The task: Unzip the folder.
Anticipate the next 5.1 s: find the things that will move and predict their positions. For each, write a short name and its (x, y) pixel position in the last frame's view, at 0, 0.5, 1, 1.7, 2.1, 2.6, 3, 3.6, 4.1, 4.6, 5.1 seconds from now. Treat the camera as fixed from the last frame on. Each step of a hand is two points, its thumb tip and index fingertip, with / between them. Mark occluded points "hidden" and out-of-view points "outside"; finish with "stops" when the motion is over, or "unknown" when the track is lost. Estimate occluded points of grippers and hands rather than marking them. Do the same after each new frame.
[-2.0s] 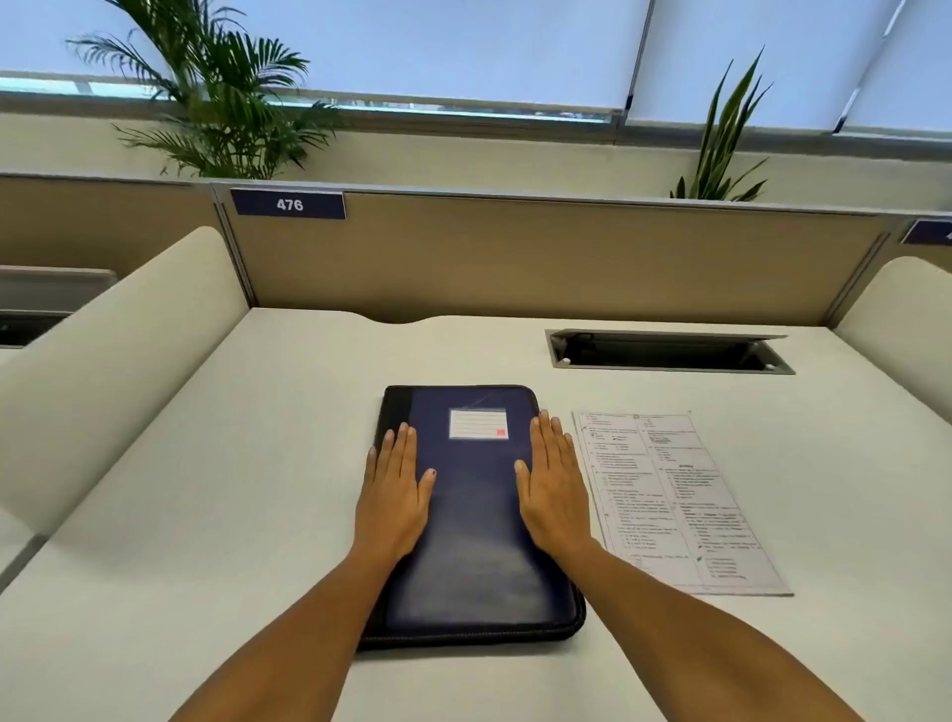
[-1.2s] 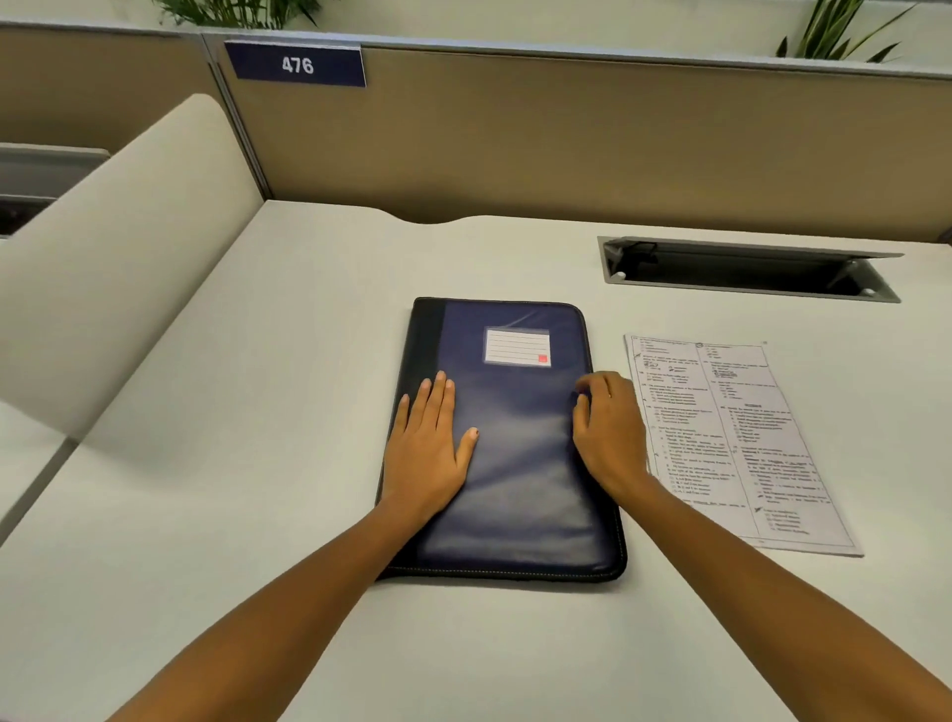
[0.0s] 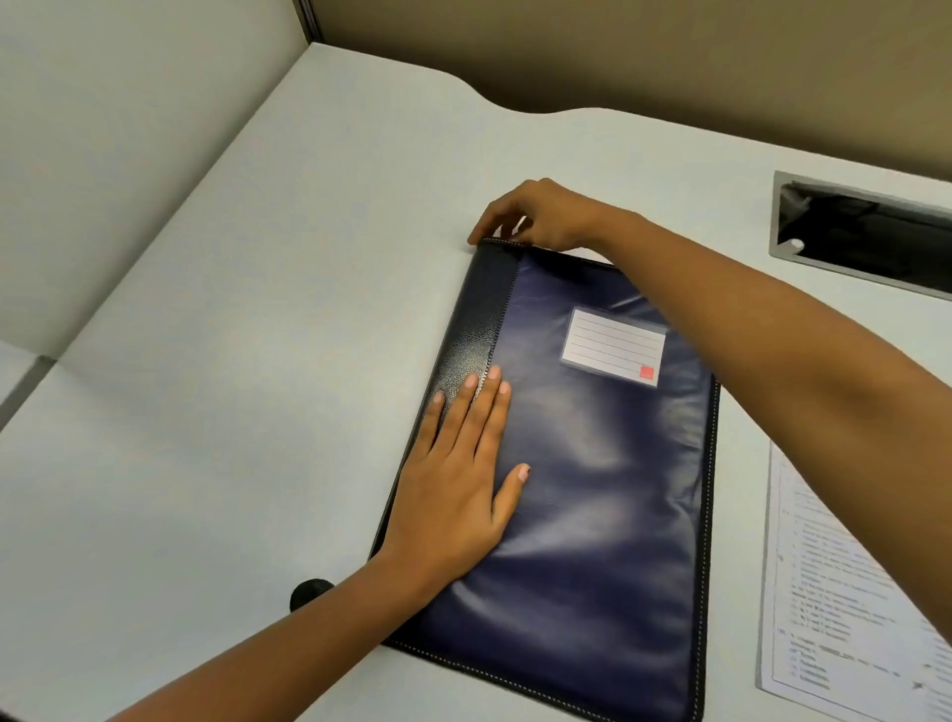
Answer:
navy blue zippered folder: (562, 451) (563, 451) (555, 453) (556, 452) (554, 449) (557, 461) (556, 469) (559, 471) (562, 473) stops
left hand: (520, 459)/(500, 384) (519, 458)/(497, 383) (518, 459)/(498, 382) (522, 458)/(497, 383) (521, 458)/(497, 383) (507, 456)/(496, 386) (497, 458)/(496, 386) (514, 701)/(539, 576) (522, 697)/(541, 573) (431, 590)/(409, 503) (437, 589)/(406, 499)
right hand: (517, 245)/(478, 246) (534, 239)/(531, 242) (662, 268)/(663, 265) (743, 380)/(742, 374) (749, 468)/(742, 462) (740, 647)/(734, 642) outside (713, 703)/(710, 698) outside outside outside

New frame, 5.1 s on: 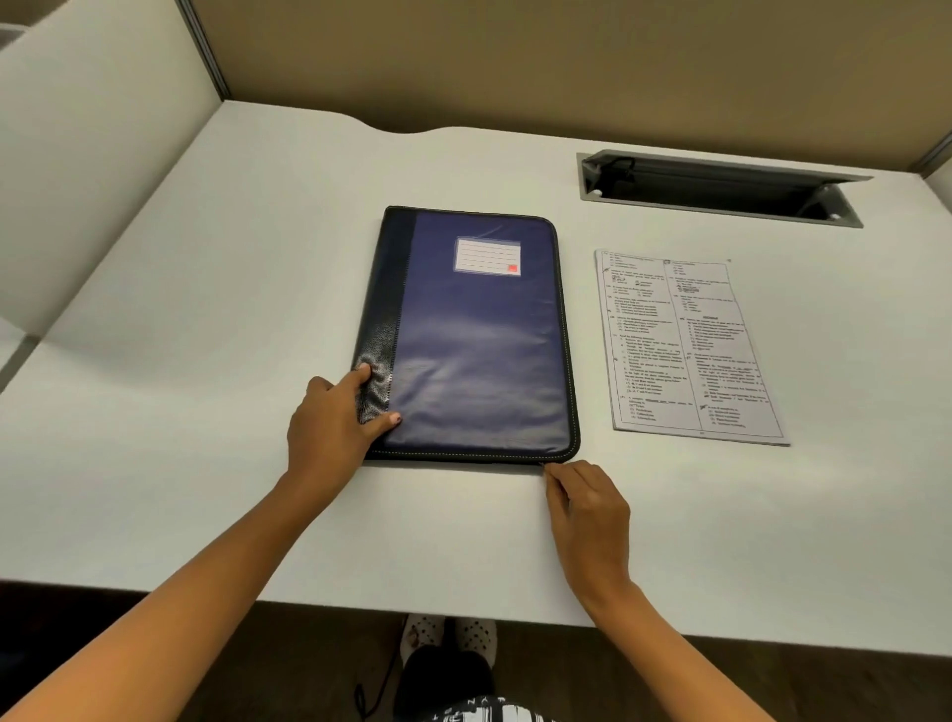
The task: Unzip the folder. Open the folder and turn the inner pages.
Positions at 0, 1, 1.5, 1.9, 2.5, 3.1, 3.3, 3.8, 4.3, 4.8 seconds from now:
navy blue zippered folder: (467, 327) (469, 328) (469, 330) (466, 330) (464, 312) (353, 320) (354, 325) stops
left hand: (397, 411)/(363, 362) (396, 408)/(361, 367) (375, 388)/(360, 364) (419, 433)/(386, 371) (403, 430)/(382, 362) (276, 394)/(305, 431) (296, 400)/(261, 408) (283, 414)/(177, 448) (300, 383)/(221, 367) (438, 339)/(423, 303)
right hand: (542, 487)/(547, 468) (416, 477)/(412, 472) (357, 478)/(352, 468) (533, 428)/(546, 391) (604, 370)/(571, 348) (478, 423)/(481, 383) (476, 427)/(478, 385) (470, 428)/(474, 384) (480, 369)/(484, 337) (486, 256)/(499, 219)

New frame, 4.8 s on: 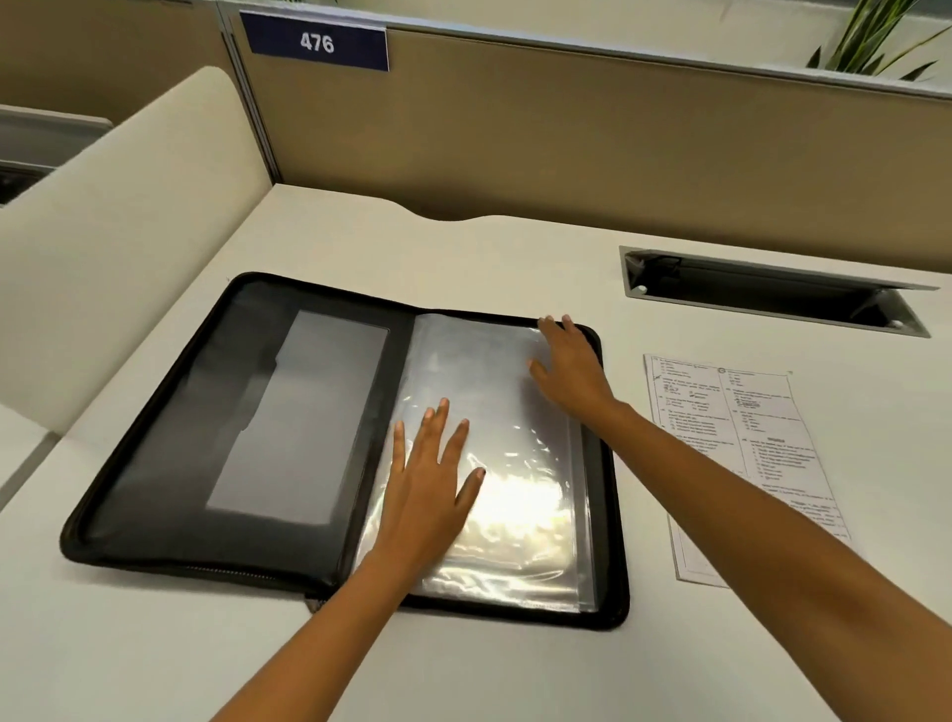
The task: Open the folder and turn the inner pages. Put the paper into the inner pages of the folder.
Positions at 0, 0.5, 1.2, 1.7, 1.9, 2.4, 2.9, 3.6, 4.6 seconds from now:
left hand: (481, 464)/(464, 417) (491, 456)/(475, 414) (448, 392)/(446, 387) (327, 362)/(281, 332) (407, 412)/(376, 368) (423, 431)/(404, 389) (486, 414)/(482, 404) (307, 415)/(322, 380) (486, 442)/(475, 403)
right hand: (532, 362)/(545, 322) (542, 368)/(563, 324) (489, 415)/(438, 420) (495, 437)/(475, 436) (515, 410)/(505, 398) (535, 372)/(538, 331) (536, 437)/(553, 412) (472, 465)/(448, 453) (642, 471)/(646, 441)

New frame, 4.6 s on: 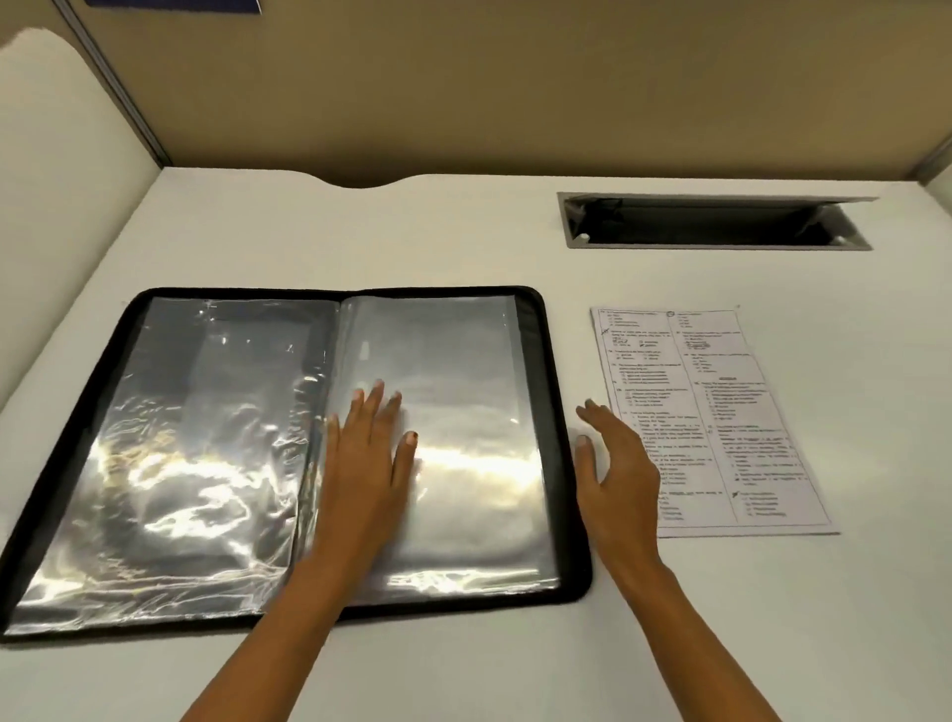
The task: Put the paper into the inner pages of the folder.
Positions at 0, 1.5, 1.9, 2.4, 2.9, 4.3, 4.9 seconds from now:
printed paper sheets: (699, 412) (714, 386) (752, 283) (799, 333) (799, 342) (563, 229) (500, 198)
left hand: (425, 433)/(412, 390) (610, 406)/(588, 366) (640, 286)/(652, 279) (692, 307)/(706, 302) (679, 348)/(690, 338) (436, 311)/(435, 301) (443, 309)/(442, 307)
right hand: (594, 436)/(596, 405) (829, 402)/(809, 399) (857, 352)/(834, 350) (887, 374)/(875, 367) (872, 396)/(870, 391) (605, 286)/(595, 268) (539, 249)/(535, 232)

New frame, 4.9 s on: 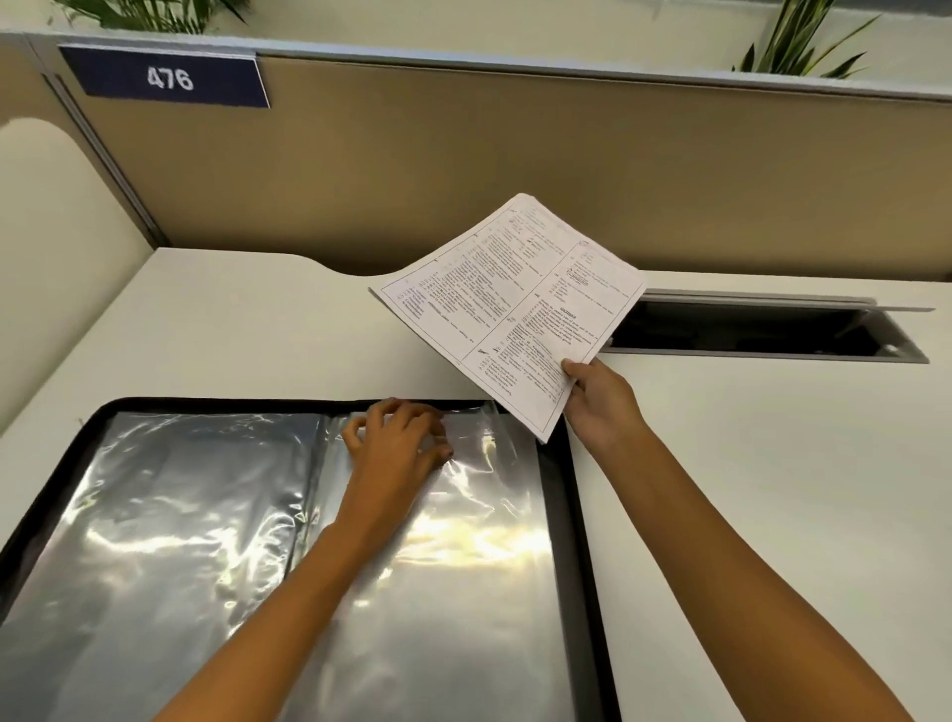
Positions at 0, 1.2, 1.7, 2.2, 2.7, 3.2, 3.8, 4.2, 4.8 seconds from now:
printed paper sheets: (518, 308) (471, 279) (465, 309) (462, 306) (460, 302) (421, 374) (422, 385) (431, 397) (433, 435)
left hand: (448, 440)/(446, 432) (448, 413)/(455, 413) (404, 410)/(411, 408) (376, 412)/(387, 406) (328, 401)/(359, 391) (358, 408)/(375, 399) (409, 416)/(413, 389) (431, 433)/(430, 392) (451, 457)/(439, 401)
right hand: (561, 366)/(557, 346) (524, 334)/(521, 316) (525, 347)/(523, 329) (524, 349)/(521, 327) (519, 344)/(518, 321) (483, 372)/(472, 359) (484, 368)/(480, 349) (485, 351)/(487, 338) (499, 377)/(487, 337)

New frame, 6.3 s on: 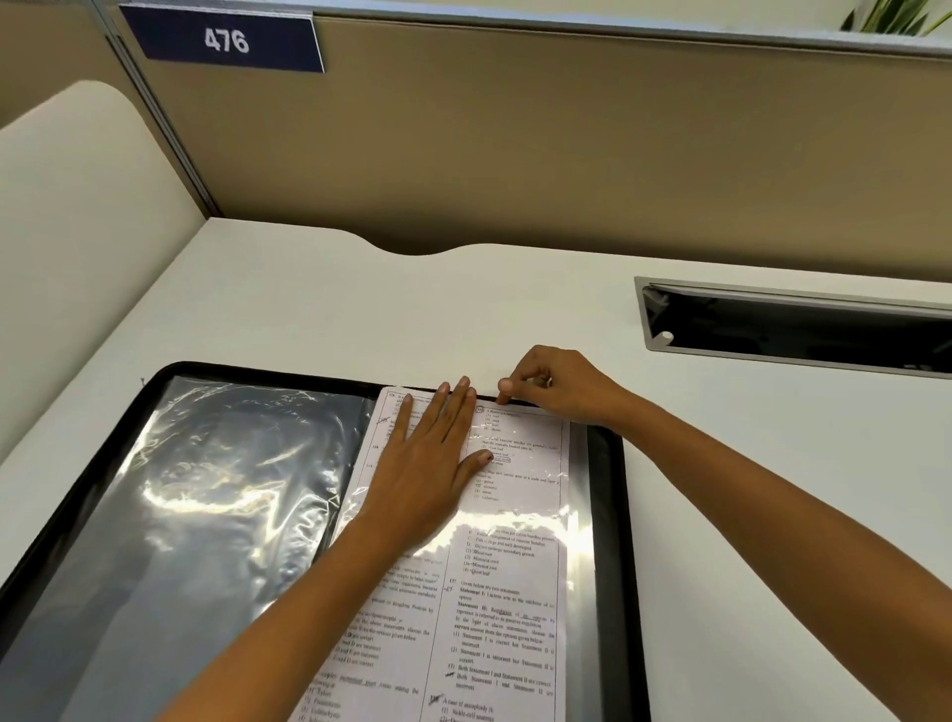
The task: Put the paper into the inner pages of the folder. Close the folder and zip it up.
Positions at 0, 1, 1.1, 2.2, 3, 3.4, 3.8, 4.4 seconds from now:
navy blue zippered folder: (320, 554) (320, 554) (320, 554) (320, 554) (320, 554) (347, 533) (346, 526) (442, 547)
printed paper sheets: (455, 558) (443, 599) (441, 602) (445, 654) stops
left hand: (487, 449)/(468, 386) (494, 467)/(452, 395) (496, 468)/(453, 396) (495, 549)/(494, 480) outside/(325, 685) outside outside outside
right hand: (498, 381)/(499, 398) (472, 396)/(485, 396) (472, 397)/(489, 370) (496, 448)/(509, 409) outside/(526, 653) outside/(528, 651) outside/(534, 649) outside

